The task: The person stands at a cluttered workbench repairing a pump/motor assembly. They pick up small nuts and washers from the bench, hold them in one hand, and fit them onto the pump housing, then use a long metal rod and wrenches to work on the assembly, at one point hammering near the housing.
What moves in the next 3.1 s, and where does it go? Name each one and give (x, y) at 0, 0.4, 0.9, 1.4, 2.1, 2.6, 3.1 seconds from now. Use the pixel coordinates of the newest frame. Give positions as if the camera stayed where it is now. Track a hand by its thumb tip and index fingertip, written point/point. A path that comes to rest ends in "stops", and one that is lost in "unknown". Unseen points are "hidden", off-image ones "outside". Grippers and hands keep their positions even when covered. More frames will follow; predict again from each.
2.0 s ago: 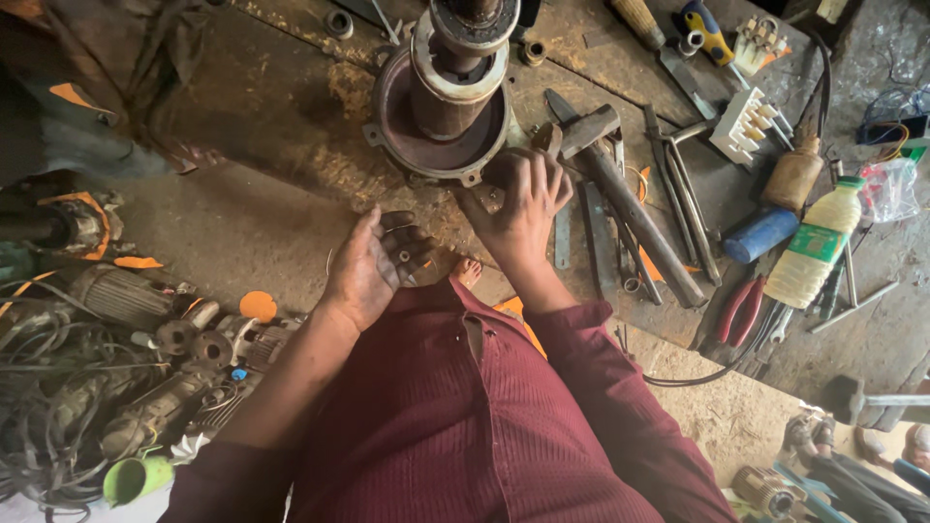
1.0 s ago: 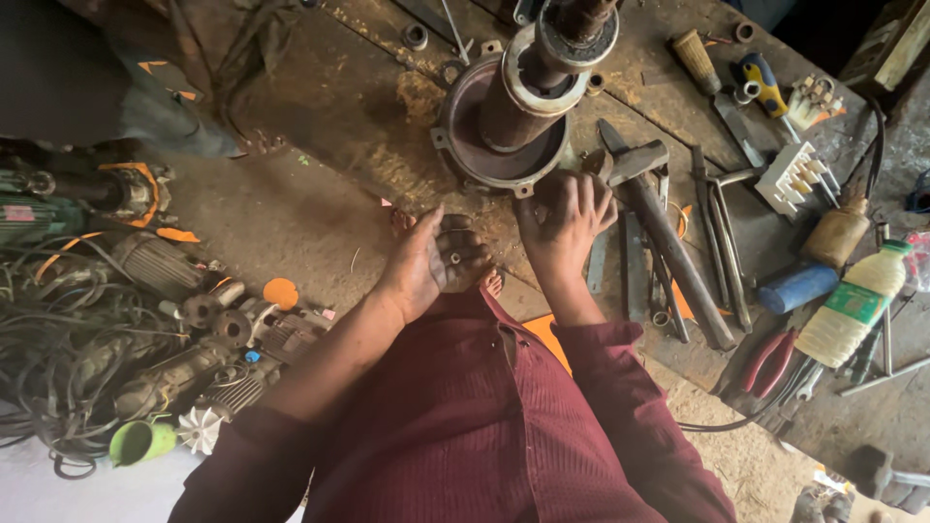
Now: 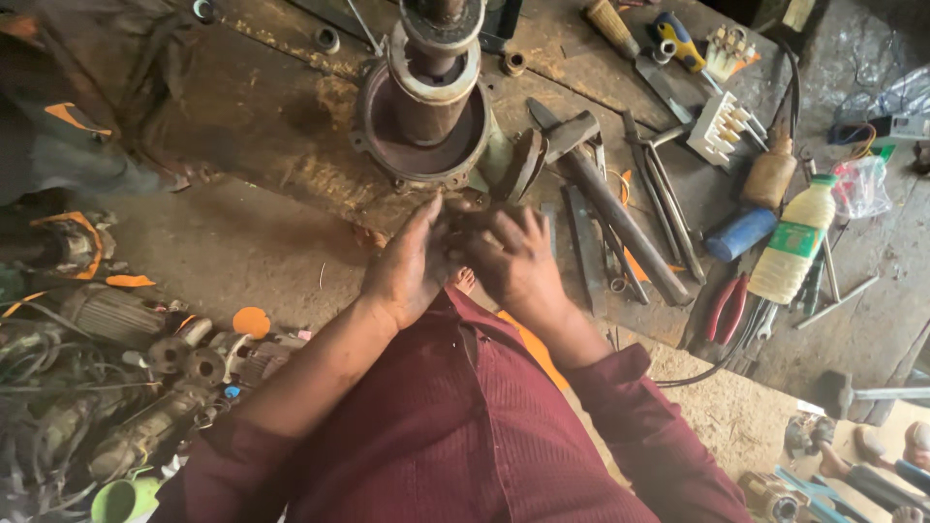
left hand: (427, 194)/(460, 205) (408, 179)/(451, 187) (360, 194)/(410, 200) (315, 211)/(359, 213) (319, 217)/(359, 218) (323, 213)/(362, 216) (308, 199)/(344, 201)
right hand: (469, 251)/(460, 237) (464, 231)/(461, 211) (508, 128)/(512, 113) (498, 135)/(493, 110) (497, 134)/(503, 97) (492, 124)/(503, 112) (494, 127)/(493, 107)

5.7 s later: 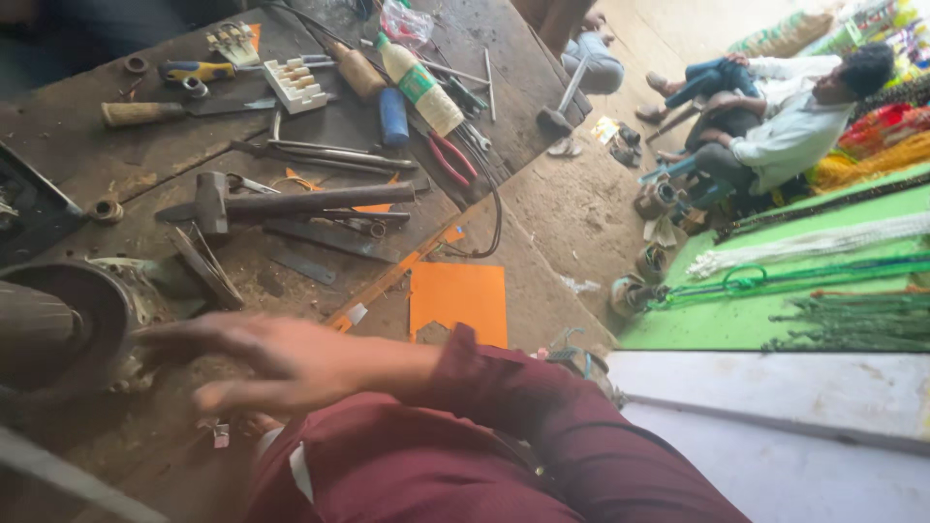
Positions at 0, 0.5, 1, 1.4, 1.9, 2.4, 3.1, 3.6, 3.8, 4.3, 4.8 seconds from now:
long T-handle socket wrench: hidden (247, 312) (56, 369) (23, 386) outside outside outside outside outside (63, 360) (48, 356)
right hand: (213, 398)/(169, 335) (288, 301)/(239, 278) outside outside outside outside outside outside outside (123, 339)/(111, 306) (96, 345)/(69, 315)

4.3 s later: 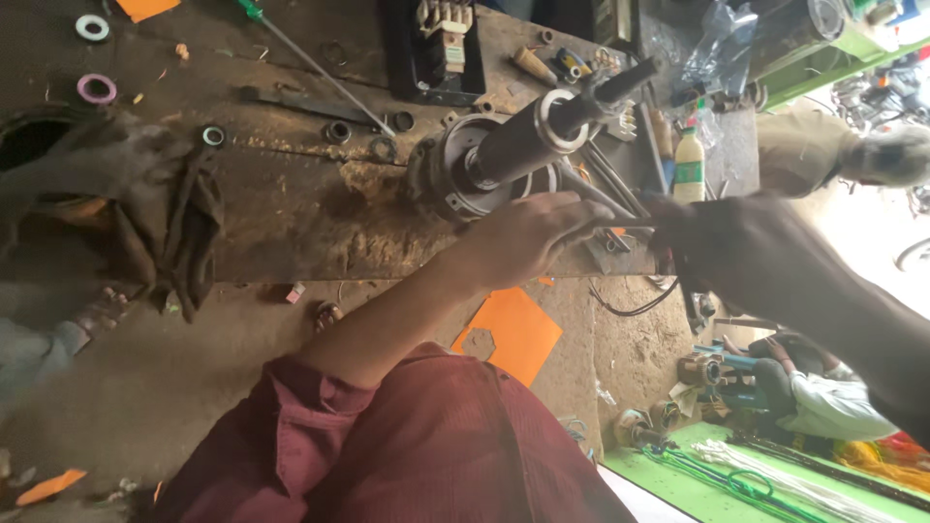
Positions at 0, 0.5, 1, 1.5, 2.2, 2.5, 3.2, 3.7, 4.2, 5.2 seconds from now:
long T-handle socket wrench: (647, 222) (648, 216) (660, 214) (641, 208) (638, 217) (632, 213) (623, 208) (627, 224) (579, 207) (684, 187)
left hand: (589, 233)/(608, 212) (612, 237)/(618, 206) (623, 233)/(616, 204) (613, 225)/(606, 198) (613, 229)/(605, 209) (605, 229)/(612, 212) (601, 227)/(604, 206) (594, 227)/(596, 207) (538, 212)/(548, 200) (613, 213)/(650, 179)
right hand: (673, 233)/(655, 209) (672, 228)/(652, 201) (686, 217)/(662, 186) (681, 216)/(662, 198) (625, 210)/(624, 185) (635, 223)/(647, 188) (617, 179)/(605, 161) (623, 205)/(614, 187) (615, 177)/(602, 150) (697, 216)/(676, 190)

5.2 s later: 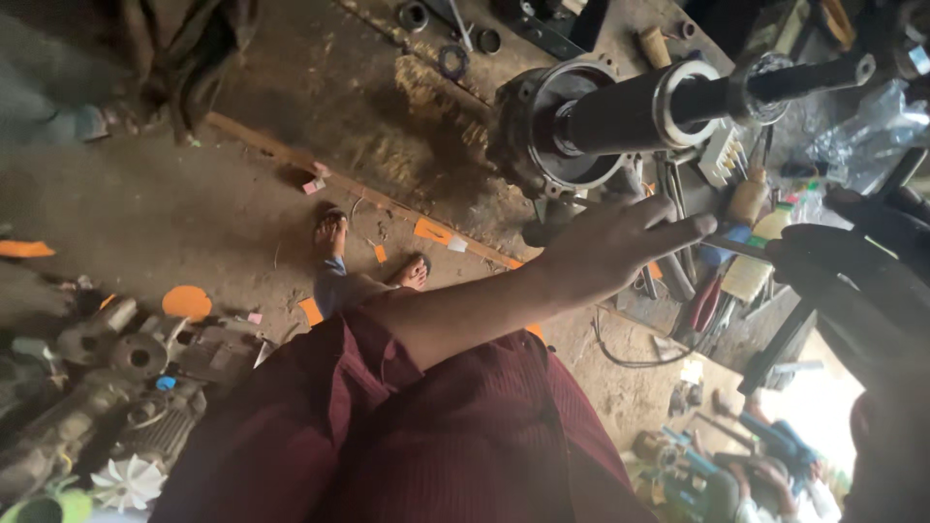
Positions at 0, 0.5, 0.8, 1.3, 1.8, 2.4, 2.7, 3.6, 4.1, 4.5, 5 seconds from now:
long T-handle socket wrench: (748, 250) (709, 226) (702, 284) (729, 264) (724, 261) (732, 252) (733, 237) (717, 250) (724, 273) (696, 250) (707, 235)
left hand: (648, 246)/(711, 224) (640, 227)/(661, 222) (650, 246)/(652, 246) (632, 240)/(650, 245) (659, 252)/(676, 243) (656, 248)/(689, 242) (656, 233)/(681, 232) (645, 241)/(676, 241) (636, 246)/(669, 258) (637, 242)/(666, 249) (635, 244)/(670, 222)
right hand: (747, 289)/(738, 243) (726, 280)/(749, 213) (730, 333)/(766, 301) (806, 330)/(821, 300) (782, 299)/(756, 259) (801, 285)/(803, 237) (787, 271)/(790, 222) (777, 281)/(788, 229) (761, 318)/(775, 260) (732, 300)/(786, 256) (739, 249)/(768, 249)

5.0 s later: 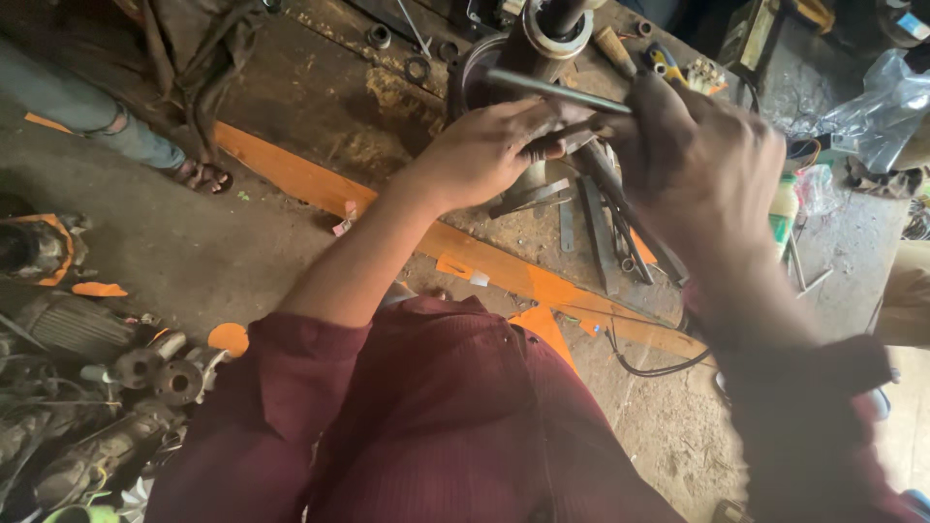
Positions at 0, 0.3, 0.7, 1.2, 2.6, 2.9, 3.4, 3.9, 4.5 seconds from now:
long T-handle socket wrench: (596, 119) (602, 117) (600, 130) (533, 123) (589, 172) (581, 151) (593, 107) (600, 127) (623, 96)
left hand: (546, 156)/(569, 123) (536, 49)/(583, 51) (588, 43)/(635, 115) (580, 60)/(564, 137) (528, 206)/(592, 134) (533, 151)/(552, 155) (551, 135)/(565, 130) (557, 142)/(579, 138) (585, 141)/(590, 97)
right hand: (613, 113)/(645, 111) (661, 146)/(679, 119) (573, 167)/(562, 162) (570, 162)/(546, 174) (604, 163)/(611, 122) (582, 163)/(590, 142) (626, 104)/(586, 73) (630, 108)/(619, 10) (636, 91)/(634, 57)

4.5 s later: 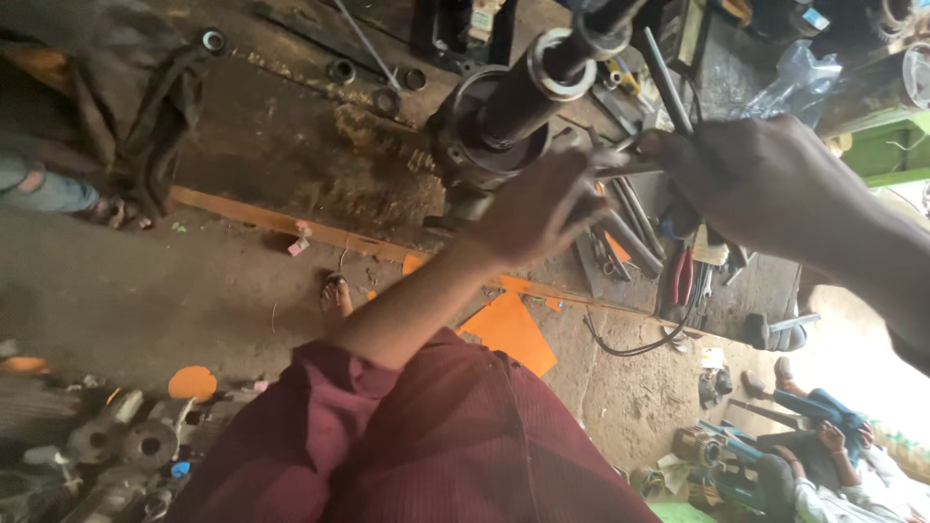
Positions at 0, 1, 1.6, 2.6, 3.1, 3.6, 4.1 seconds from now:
long T-handle socket wrench: (647, 166) (666, 165) (653, 176) (647, 164) (645, 167) (619, 171) (610, 137)
left hand: (608, 200)/(612, 163) (637, 194)/(649, 163) (630, 186)/(642, 159) (629, 185)/(627, 100) (621, 186)/(618, 140) (610, 196)/(614, 159) (635, 147)/(639, 123)
right hand: (665, 167)/(657, 133) (713, 169)/(664, 140) (668, 181)/(699, 172) (674, 168)/(657, 100) (645, 152)/(664, 127) (595, 152)/(621, 120) (639, 183)/(684, 110)

